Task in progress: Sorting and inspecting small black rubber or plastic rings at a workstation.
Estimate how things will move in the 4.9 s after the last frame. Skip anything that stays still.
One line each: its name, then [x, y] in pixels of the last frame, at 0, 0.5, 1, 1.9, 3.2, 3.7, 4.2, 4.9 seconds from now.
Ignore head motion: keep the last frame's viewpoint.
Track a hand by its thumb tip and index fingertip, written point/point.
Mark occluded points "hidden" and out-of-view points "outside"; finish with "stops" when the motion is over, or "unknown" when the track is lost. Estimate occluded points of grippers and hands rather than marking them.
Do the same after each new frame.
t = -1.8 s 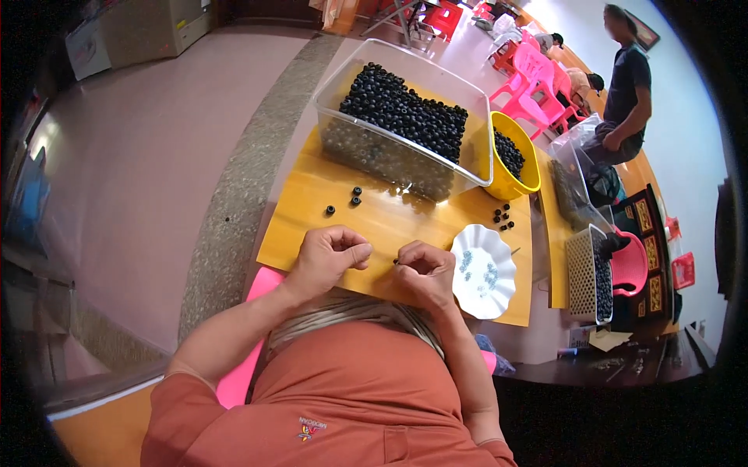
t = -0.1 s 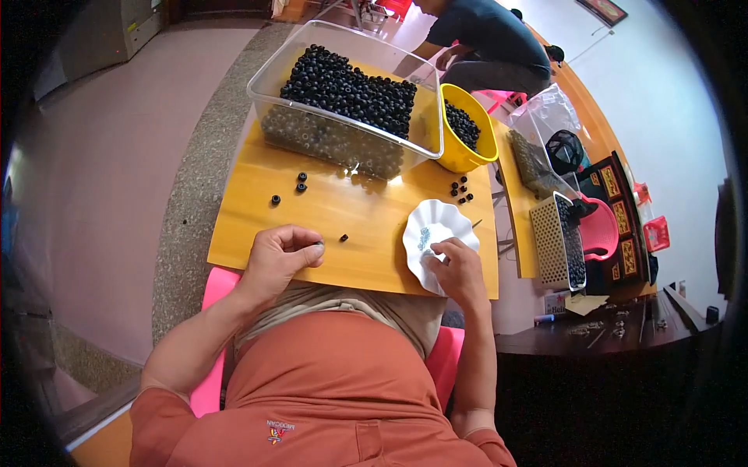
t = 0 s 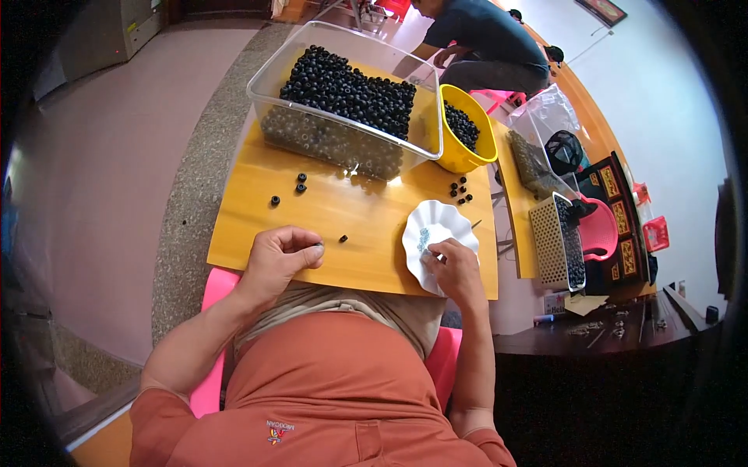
round black ring: hidden hidden hidden [327, 254] [344, 270] [348, 270] [347, 270] [339, 260]
left hand: [319, 250]/[320, 243] [320, 252]/[319, 244] [321, 254]/[320, 248] [326, 260]/[326, 254] [336, 271]/[339, 266] [338, 272]/[341, 265] [338, 271]/[341, 265] [331, 261]/[333, 255]
right hand: [431, 258]/[433, 249] [442, 259]/[443, 249] [446, 271]/[448, 264] [453, 259]/[453, 252] [349, 278]/[350, 268] [351, 271]/[352, 269] [353, 269]/[353, 267] [362, 246]/[360, 230]

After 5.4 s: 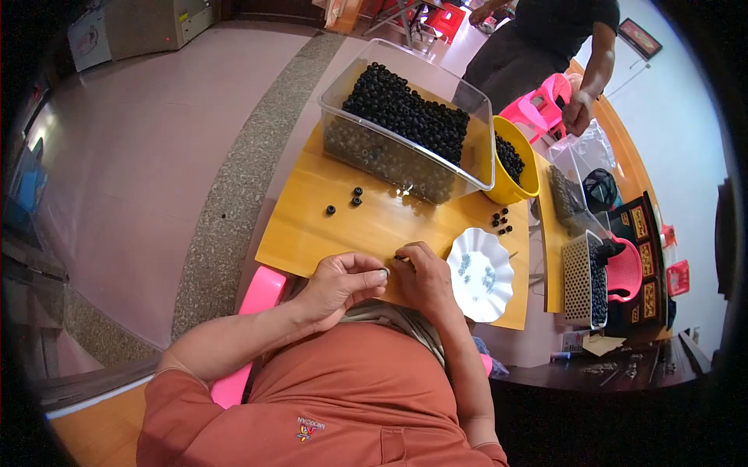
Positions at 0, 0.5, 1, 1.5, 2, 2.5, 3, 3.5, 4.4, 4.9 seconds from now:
small black cylindrical insert: [396, 258] [400, 258] [406, 259] [407, 260] [406, 261] [398, 277] [390, 282] [387, 278] [387, 275] hidden
right hand: [399, 265]/[402, 257] [407, 264]/[406, 255] [407, 265]/[407, 256] [414, 259]/[410, 250] [412, 260]/[407, 258] [405, 273]/[403, 267] [396, 276]/[394, 274] [395, 275]/[389, 278] [395, 274]/[387, 274] [390, 271]/[383, 272]

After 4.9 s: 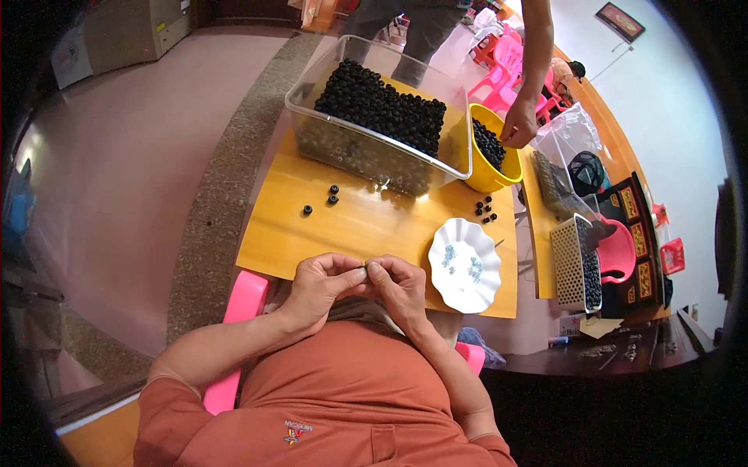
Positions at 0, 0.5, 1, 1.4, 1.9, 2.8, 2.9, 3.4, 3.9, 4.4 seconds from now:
right hand: [372, 267]/[365, 268] [366, 279]/[373, 259] [367, 278]/[374, 265] [369, 278]/[375, 260] [372, 277]/[370, 265] [373, 274]/[372, 266] [372, 277]/[372, 266] [366, 286]/[374, 271] stops

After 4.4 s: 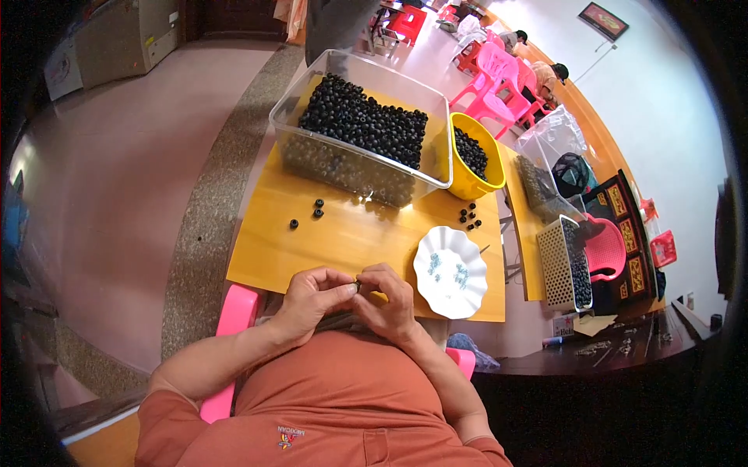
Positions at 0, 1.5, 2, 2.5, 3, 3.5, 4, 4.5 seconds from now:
round black ring: [358, 284] [386, 271] [385, 271] [385, 271] [384, 270] [389, 266] [390, 265] [412, 253]
left hand: [349, 288]/[351, 282] [384, 268]/[383, 264] [382, 280]/[380, 273] [377, 283]/[376, 273] [379, 274]/[378, 265] [383, 264]/[384, 261] [385, 263]/[386, 261] [386, 254]/[386, 258]
right hand: [353, 294]/[362, 279] [379, 279]/[389, 263] [384, 282]/[390, 266] [381, 281]/[388, 265] [382, 277]/[390, 259] [383, 273]/[392, 257] [385, 273]/[395, 255] [407, 258]/[420, 243]

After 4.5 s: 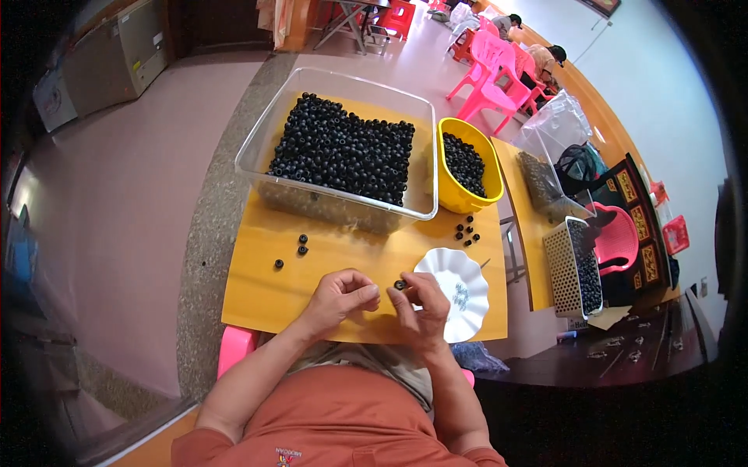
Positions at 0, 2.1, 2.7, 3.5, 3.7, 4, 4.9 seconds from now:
yellow oval tub of black rings: [467, 166] [511, 217] [427, 321] [365, 316] [363, 314] [362, 311] [355, 302]
left hand: [373, 288]/[374, 291] [369, 293]/[368, 293] [343, 299]/[344, 298] [285, 290]/[288, 289] [284, 290]/[287, 288] [283, 292]/[285, 288] [287, 309]/[294, 298]
right hand: [396, 290]/[407, 274] [541, 260]/[543, 246] [491, 358]/[487, 322] [442, 339]/[432, 302] [441, 337]/[432, 300] [439, 328]/[433, 295] [412, 339]/[407, 323]

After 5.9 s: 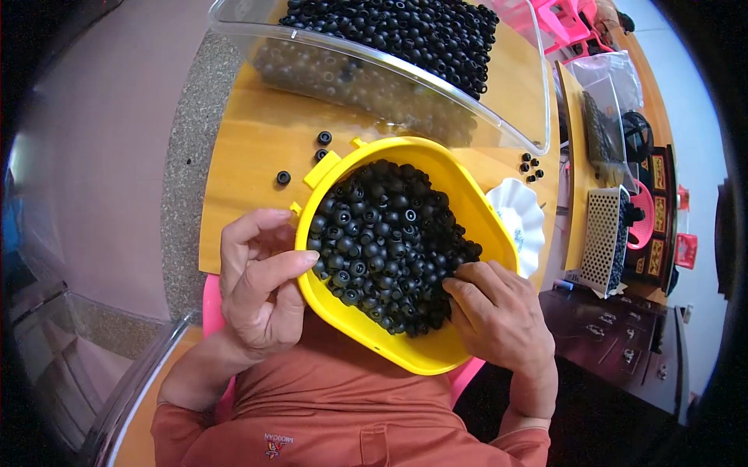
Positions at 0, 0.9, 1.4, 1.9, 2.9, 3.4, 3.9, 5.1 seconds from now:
right hand: [461, 302]/[456, 285] [459, 304]/[464, 288] [449, 301]/[442, 277] [440, 289]/[416, 264] [419, 263]/[415, 246] [430, 295]/[426, 282] [422, 303]/[439, 289] [511, 271]/[516, 270]

